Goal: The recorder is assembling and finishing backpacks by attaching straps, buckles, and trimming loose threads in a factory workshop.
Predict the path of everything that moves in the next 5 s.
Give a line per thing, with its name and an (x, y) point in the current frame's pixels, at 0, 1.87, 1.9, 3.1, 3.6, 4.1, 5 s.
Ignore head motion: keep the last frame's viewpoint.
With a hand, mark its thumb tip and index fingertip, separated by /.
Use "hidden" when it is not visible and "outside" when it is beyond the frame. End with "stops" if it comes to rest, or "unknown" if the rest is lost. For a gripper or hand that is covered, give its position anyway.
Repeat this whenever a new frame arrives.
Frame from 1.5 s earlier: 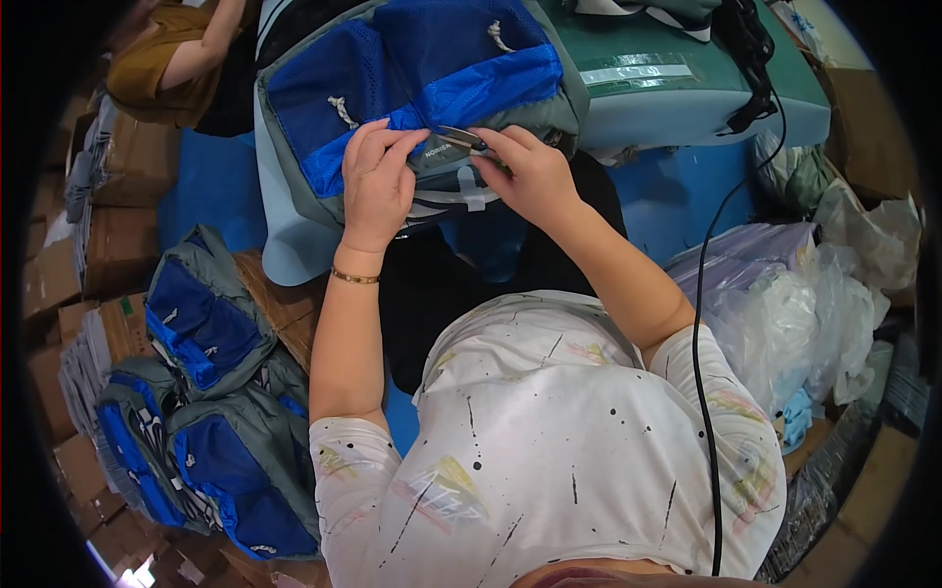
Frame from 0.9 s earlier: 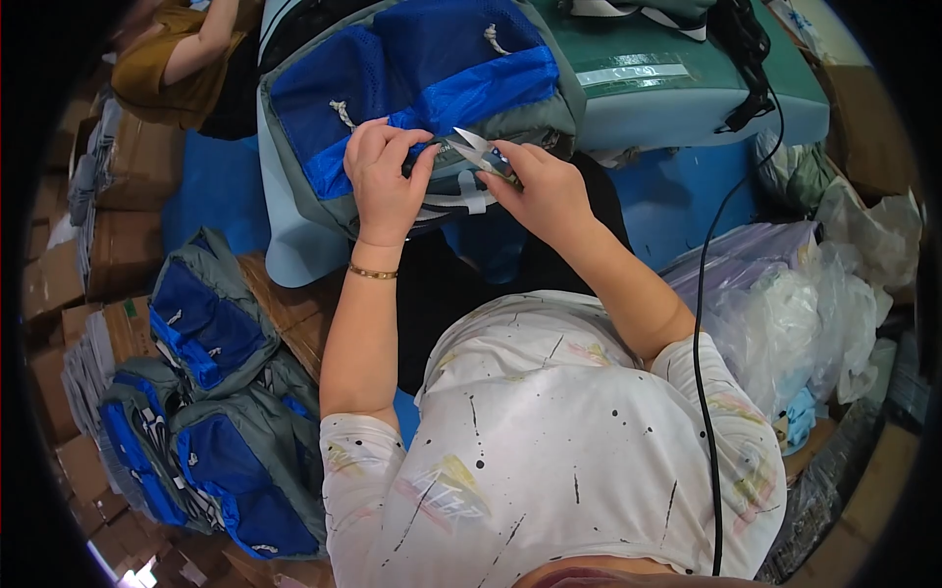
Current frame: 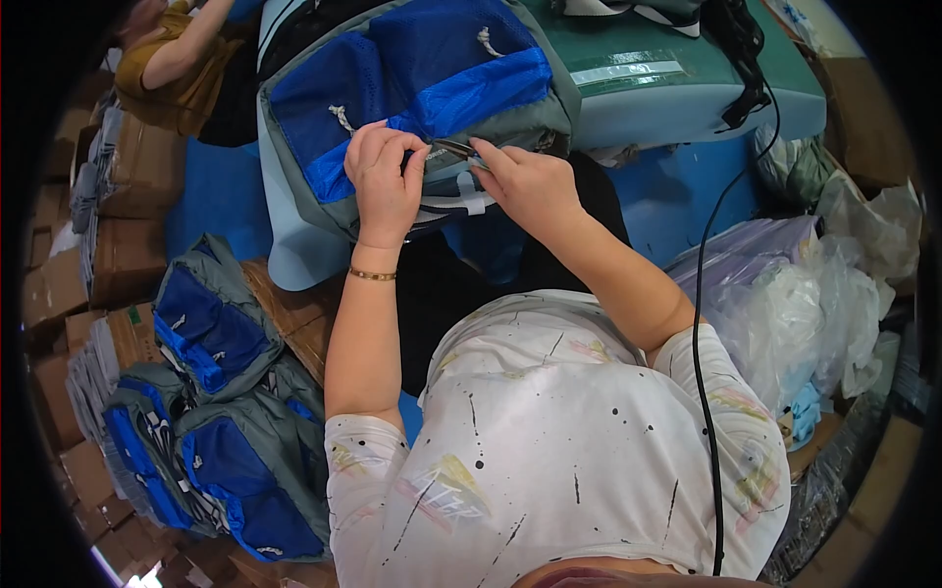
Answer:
thread snips: (465, 151) (483, 171) (481, 169) (451, 172) (457, 173) (446, 171) (488, 175)
right hand: (479, 172)/(477, 145) (484, 194)/(488, 160) (482, 193)/(487, 158) (451, 197)/(461, 172) (456, 196)/(466, 170) (441, 191)/(452, 170) (482, 194)/(491, 168)

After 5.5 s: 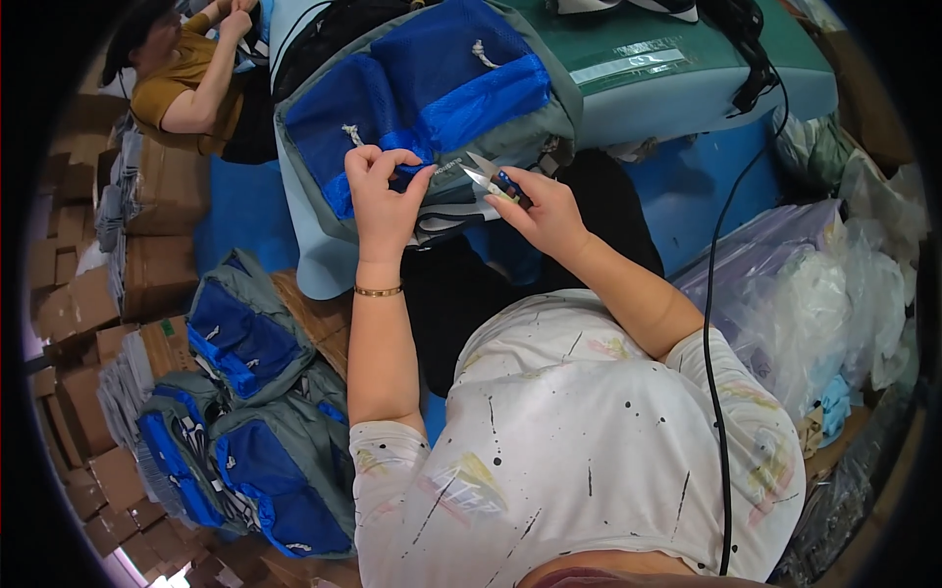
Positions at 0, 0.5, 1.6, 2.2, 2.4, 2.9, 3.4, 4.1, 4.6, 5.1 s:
thread snips: (496, 181) (495, 189) (447, 166) (446, 160) (460, 155) (504, 143) (447, 205) (386, 222) (382, 220) (390, 221)
left hand: (430, 169)/(414, 162) (425, 166)/(415, 167) (397, 151)/(388, 150) (402, 148)/(395, 149) (363, 144)/(359, 141) (357, 291)/(355, 289) (371, 263)/(350, 253) (366, 247)/(362, 247) (361, 251)/(365, 250) (359, 268)/(354, 266)
right hand: (492, 201)/(498, 171) (492, 208)/(498, 178) (457, 190)/(474, 171) (456, 177)/(478, 170) (469, 177)/(486, 161) (493, 164)/(503, 136) (451, 222)/(441, 180) (416, 227)/(392, 202) stops

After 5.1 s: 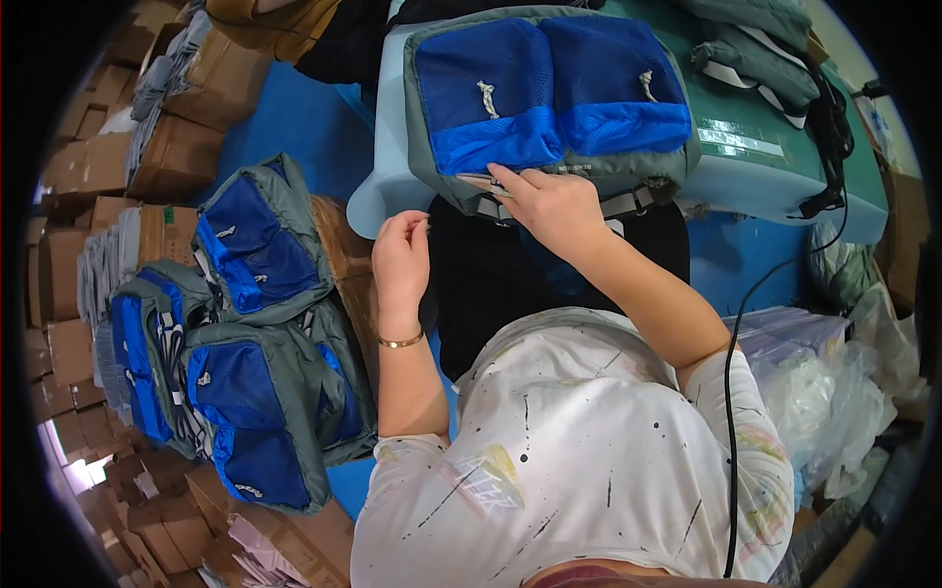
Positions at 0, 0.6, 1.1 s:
left hand: (424, 219)/(418, 215) (446, 180)/(442, 181) (442, 176)/(432, 172)

